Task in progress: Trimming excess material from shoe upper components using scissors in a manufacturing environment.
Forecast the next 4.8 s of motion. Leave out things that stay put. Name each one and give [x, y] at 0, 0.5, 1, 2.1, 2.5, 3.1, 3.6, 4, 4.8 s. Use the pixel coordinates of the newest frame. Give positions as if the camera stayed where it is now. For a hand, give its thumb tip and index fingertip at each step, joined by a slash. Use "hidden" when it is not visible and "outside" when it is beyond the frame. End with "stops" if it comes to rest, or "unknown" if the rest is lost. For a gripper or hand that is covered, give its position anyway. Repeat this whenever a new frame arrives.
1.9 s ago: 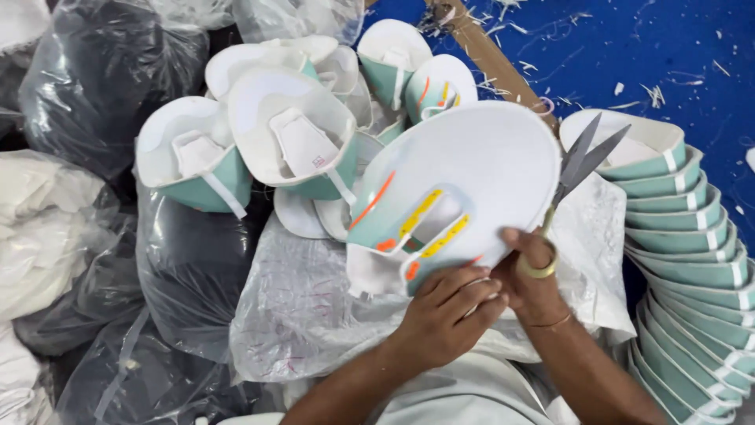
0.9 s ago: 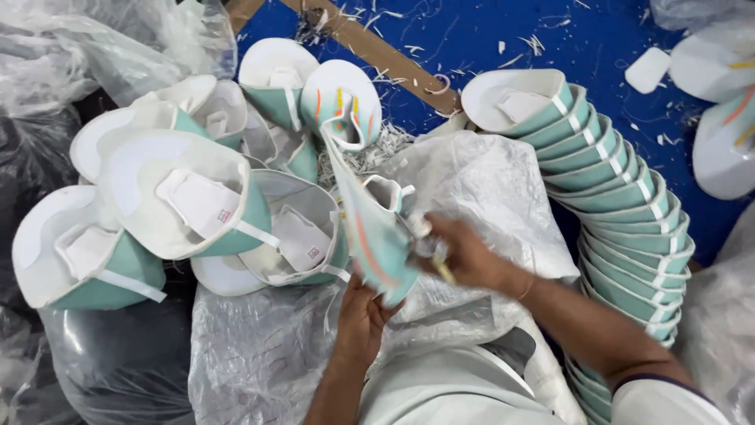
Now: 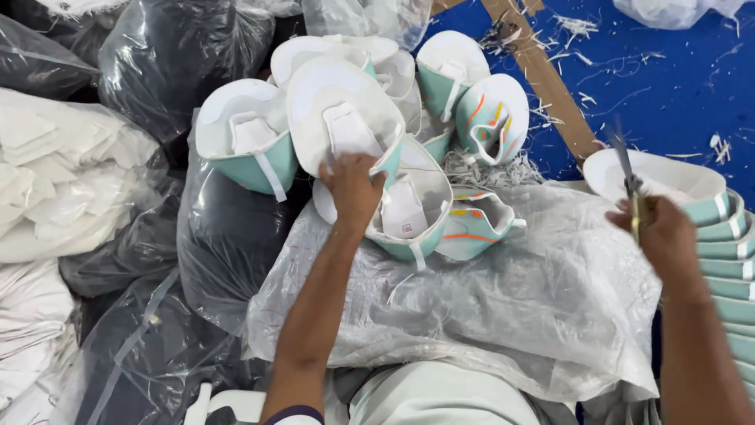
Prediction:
brass-handled scissors: [631, 189] [566, 220] [493, 244] [459, 288] [456, 280] [439, 280] [469, 302] [481, 320] [463, 338]
white and mint shoe upper: [346, 124] [465, 205] [364, 263] [388, 284] [382, 279] [387, 273] [388, 268] [371, 245] [365, 225]
left hand: [384, 176]/[371, 160] [467, 297]/[480, 281] [350, 281]/[332, 242] [396, 260]/[392, 258] [355, 237]/[360, 223] [377, 265]/[374, 259] [381, 318]/[339, 261] [351, 287]/[350, 270] [343, 289]/[334, 266]
right hand: [620, 212]/[631, 208] [511, 256]/[514, 230] [463, 289]/[469, 272] [477, 317]/[491, 294] [483, 300]/[487, 286] [478, 294]/[474, 276] [477, 335]/[483, 327] [497, 357]/[492, 353] [475, 386]/[475, 371]

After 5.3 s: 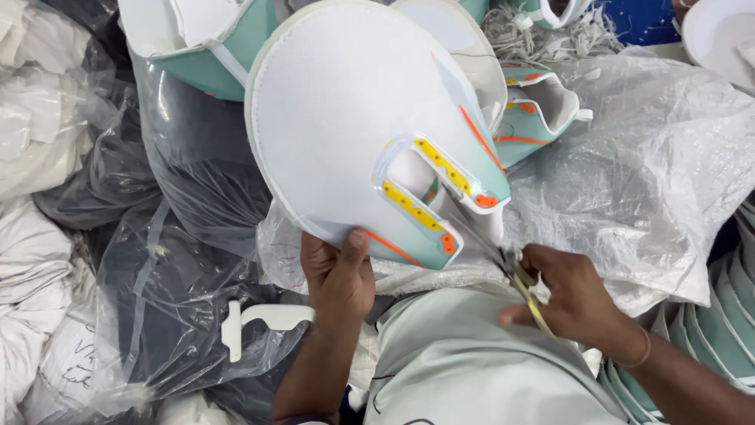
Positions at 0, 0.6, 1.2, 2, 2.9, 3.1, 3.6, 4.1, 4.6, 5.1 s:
brass-handled scissors: [505, 262] [507, 260] [542, 201] [492, 222] [502, 220] [534, 201] [594, 113] [594, 163] [604, 207] [579, 195]
white and mint shoe upper: [377, 136] [376, 138] [408, 198] [411, 191] [420, 178] [420, 185] [475, 183] [487, 240] [485, 226] [485, 244]
left hand: [359, 235]/[337, 202] [366, 235]/[342, 200] [402, 267]/[413, 236] [438, 181]/[427, 177] [392, 182]/[371, 170] [381, 193]/[337, 134] [369, 141]/[378, 89] [397, 154]/[438, 129] [406, 134]/[446, 124] [392, 188]/[416, 179]
right hand: [497, 323]/[525, 284] [504, 308]/[532, 286] [530, 245]/[540, 243] [527, 246]/[538, 231] [524, 253]/[537, 236] [517, 247]/[543, 233] [544, 179]/[546, 150] [572, 225]/[571, 211] [621, 246]/[667, 219] [608, 232]/[640, 205]

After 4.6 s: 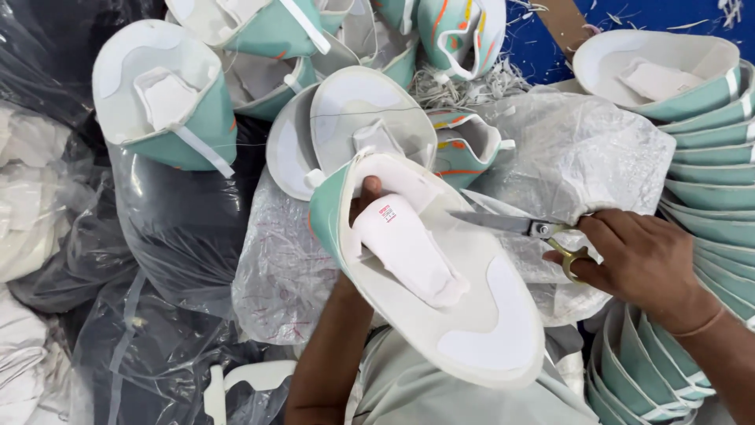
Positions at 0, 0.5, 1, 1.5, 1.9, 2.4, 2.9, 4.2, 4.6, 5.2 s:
brass-handled scissors: [536, 228] [511, 222] [528, 226] [490, 182] [587, 165] [453, 298] [481, 267] [477, 204] [502, 215] [473, 210]
white and mint shoe upper: [425, 262] [451, 281] [424, 280] [437, 292] [318, 306] [317, 315] [335, 310] [425, 285] [414, 290] [396, 302]
left hand: [343, 196]/[373, 183] [358, 244]/[378, 232] [351, 222]/[372, 200] [379, 234]/[395, 210] [325, 235]/[366, 185] [317, 233]/[331, 196] [328, 240]/[337, 194] [343, 276]/[354, 249] [343, 297]/[356, 272] [341, 320]/[357, 296]
right hand: [560, 260]/[587, 229] [545, 250]/[561, 221] [534, 254]/[567, 234] [471, 247]/[477, 206] [547, 222]/[556, 203] [471, 369]/[467, 300] [484, 309]/[511, 261] [515, 224]/[528, 206] [500, 250]/[538, 222] [511, 235]/[515, 222]

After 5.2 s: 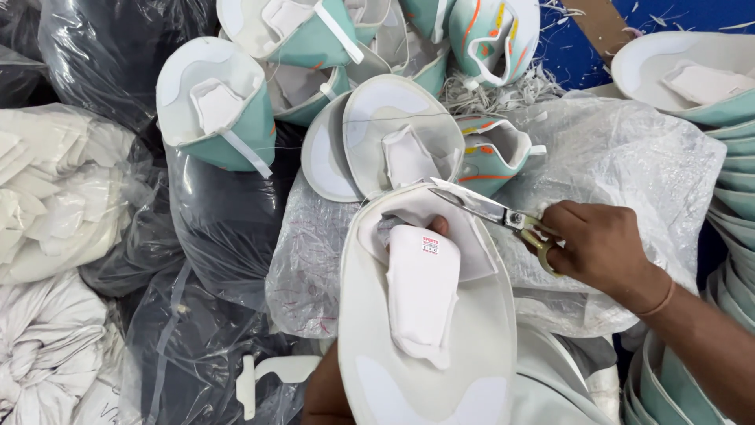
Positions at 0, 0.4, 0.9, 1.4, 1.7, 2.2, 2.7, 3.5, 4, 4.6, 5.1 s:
brass-handled scissors: [510, 218] [505, 229] [534, 188] [514, 242] [501, 237] [515, 225] [532, 256] [530, 248] [491, 275] [536, 252] [671, 105]
white and mint shoe upper: [427, 305] [411, 314] [436, 309] [392, 301] [393, 305] [426, 300] [338, 294] [344, 266] [330, 294] [490, 187] [732, 82]
left hand: [373, 317]/[389, 295] [379, 318]/[396, 300] [381, 321]/[399, 304] [382, 332]/[401, 317] [383, 331]/[402, 316] [389, 324]/[408, 313] [417, 280]/[443, 266] [395, 229]/[421, 248] [411, 231]/[425, 225] [498, 250]/[518, 247] [560, 360]/[556, 352]
right hand: [548, 245]/[553, 233] [545, 258]/[550, 239] [498, 237]/[505, 221] [516, 281]/[543, 228] [507, 258]/[540, 256] [542, 245]/[563, 226] [510, 290]/[528, 250] [518, 295]/[530, 286] [488, 306]/[522, 295] [501, 297]/[521, 221] [710, 115]/[712, 106]

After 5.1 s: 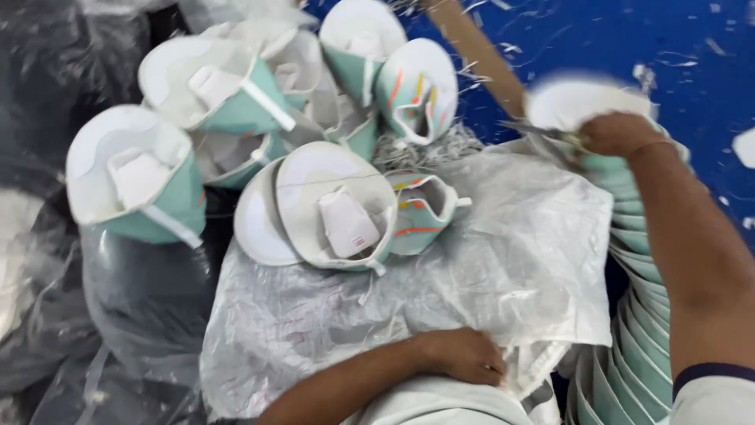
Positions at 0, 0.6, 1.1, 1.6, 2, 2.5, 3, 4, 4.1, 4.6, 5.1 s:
brass-handled scissors: [552, 137] [604, 116] [471, 165] [405, 192] [413, 223] [398, 259] [394, 249] [383, 256] [387, 251] [398, 226] [404, 208]
white and mint shoe upper: [590, 118] [490, 135] stops
white and mint shoe upper: [337, 207] [342, 205] [355, 209] [321, 263] [323, 257] [322, 262] [333, 263] [336, 265] [338, 265] [325, 270] [343, 269]
left hand: [496, 374]/[493, 367] [390, 251]/[387, 226] [328, 229]/[340, 218] [316, 272]/[307, 255] [358, 238]/[351, 231] [340, 228]/[331, 229] [296, 216]/[287, 204] [318, 240]/[317, 237] [290, 230]/[289, 226] [325, 314]/[301, 305] [349, 275]/[348, 260]
right hand: [580, 144]/[581, 137] [571, 150]/[578, 148] [459, 181]/[441, 185] [394, 235]/[401, 223] [423, 253]/[423, 245] [422, 284]/[426, 258] [419, 272]/[429, 257] [414, 273]/[416, 259] [409, 274]/[422, 259] [405, 255]/[397, 253] [399, 248]/[403, 242]

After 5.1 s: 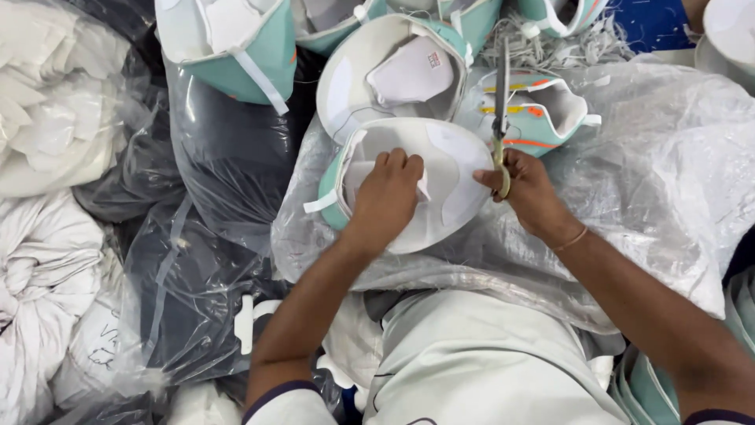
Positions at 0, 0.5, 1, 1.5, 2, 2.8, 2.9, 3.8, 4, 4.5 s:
brass-handled scissors: [499, 130] [503, 135] [475, 214] [471, 211] [470, 207] [471, 197] [473, 201] [453, 221] [450, 222] [442, 222]
left hand: [415, 193]/[419, 177] [424, 177]/[415, 173] [423, 163]/[409, 163] [416, 142]/[402, 134] [419, 142]/[408, 141] [374, 107]/[344, 77] [334, 124]/[301, 95] [382, 199]/[384, 198] stops
right hand: [479, 177]/[484, 171] [497, 179]/[506, 175] [505, 253]/[516, 226] [502, 242]/[511, 228] [493, 240]/[506, 229] [494, 232]/[505, 222] [497, 235]/[507, 221] [484, 249]/[493, 228] [481, 252]/[491, 230] [479, 247]/[481, 228]

